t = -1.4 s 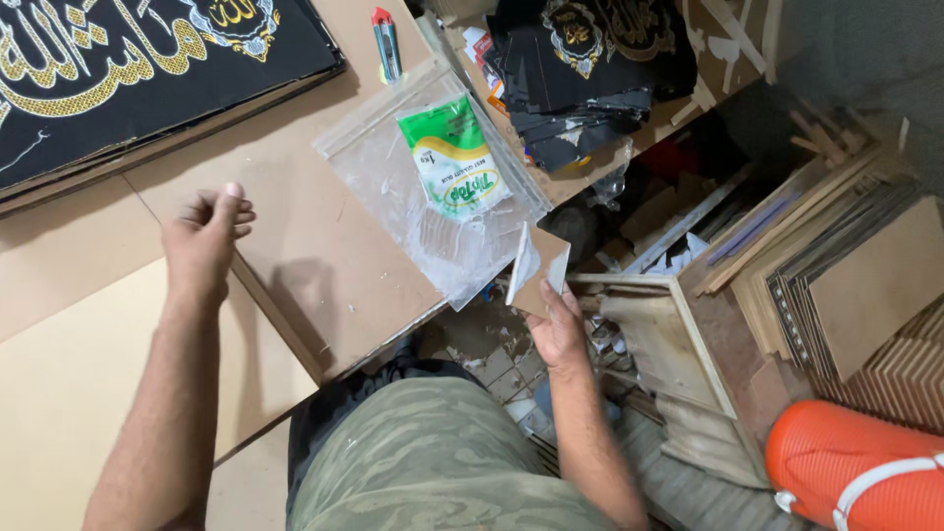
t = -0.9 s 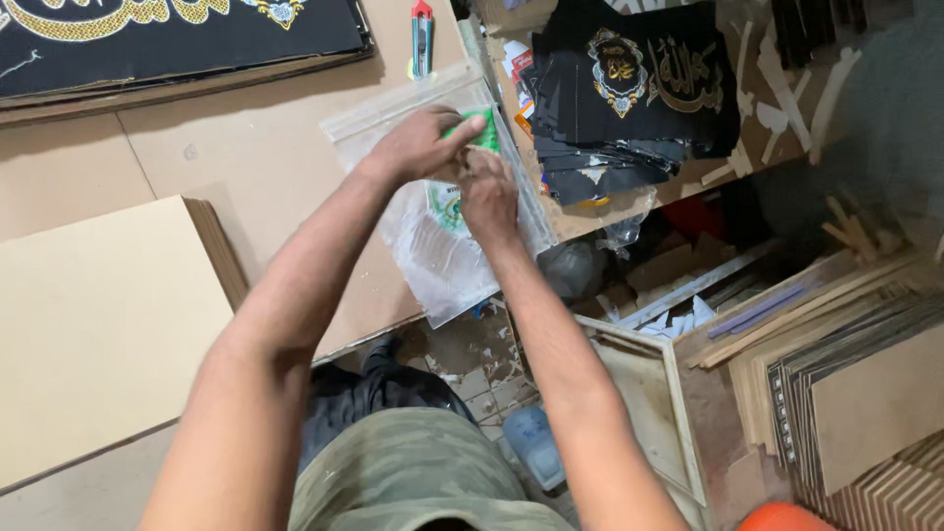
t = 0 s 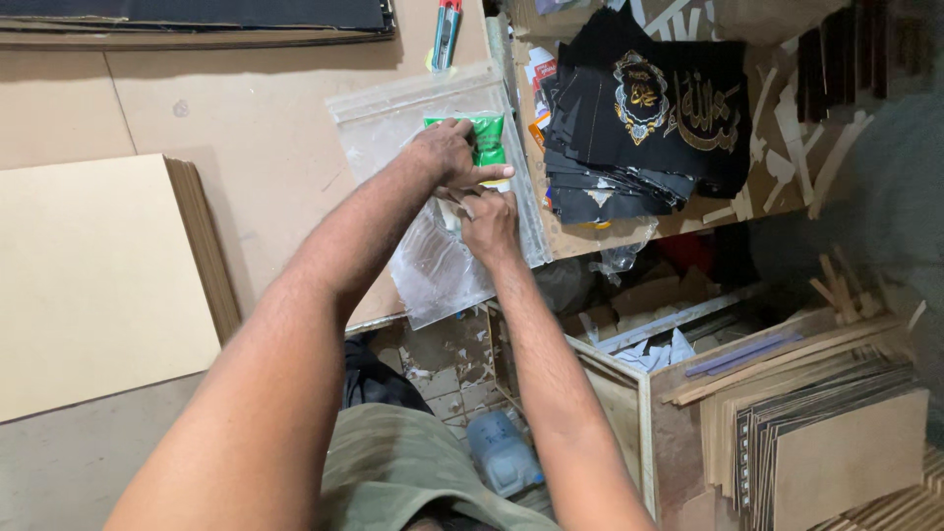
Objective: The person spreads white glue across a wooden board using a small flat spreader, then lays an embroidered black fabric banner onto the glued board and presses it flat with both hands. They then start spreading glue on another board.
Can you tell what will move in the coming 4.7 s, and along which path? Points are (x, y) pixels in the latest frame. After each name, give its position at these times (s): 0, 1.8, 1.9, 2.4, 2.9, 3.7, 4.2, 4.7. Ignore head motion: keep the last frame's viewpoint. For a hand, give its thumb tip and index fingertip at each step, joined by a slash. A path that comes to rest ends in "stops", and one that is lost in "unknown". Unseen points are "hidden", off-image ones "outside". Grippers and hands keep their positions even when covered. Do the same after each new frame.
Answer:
small flat brown glue spreader: (454, 207) (324, 368) (238, 403) outside outside outside outside (51, 524)
large light wooden board: (81, 288) (81, 288) (81, 288) (81, 288) (81, 288) (81, 288) outside outside
left hand: (519, 178)/(470, 151) outside outside outside outside outside outside outside
right hand: (460, 208)/(450, 193) (332, 386)/(331, 362) (241, 430)/(256, 390) outside outside outside outside outside/(74, 527)

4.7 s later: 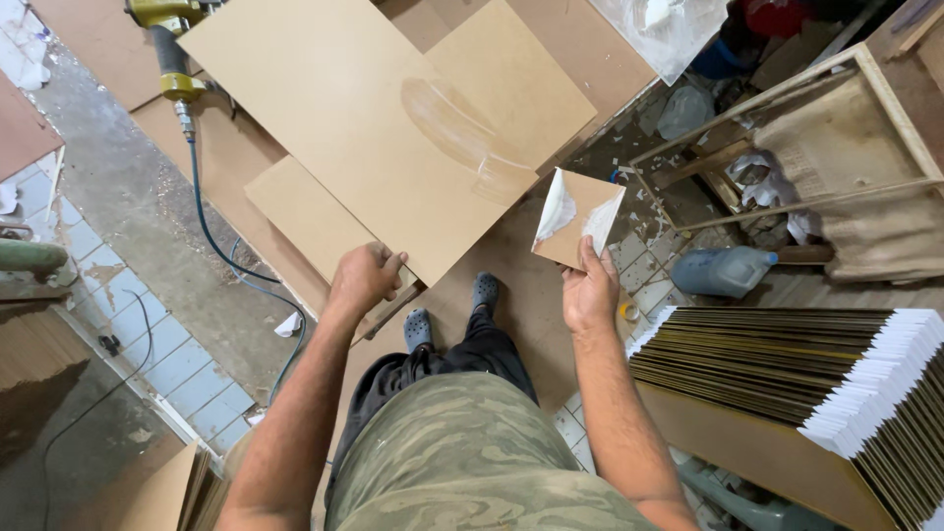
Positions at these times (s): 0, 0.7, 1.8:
small flat brown glue spreader: (578, 218) (463, 301) (451, 274)
left hand: (404, 256)/(394, 272) (376, 234)/(334, 188) (381, 233)/(339, 190)
right hand: (589, 242)/(585, 225) (493, 313)/(465, 304) (481, 281)/(474, 269)

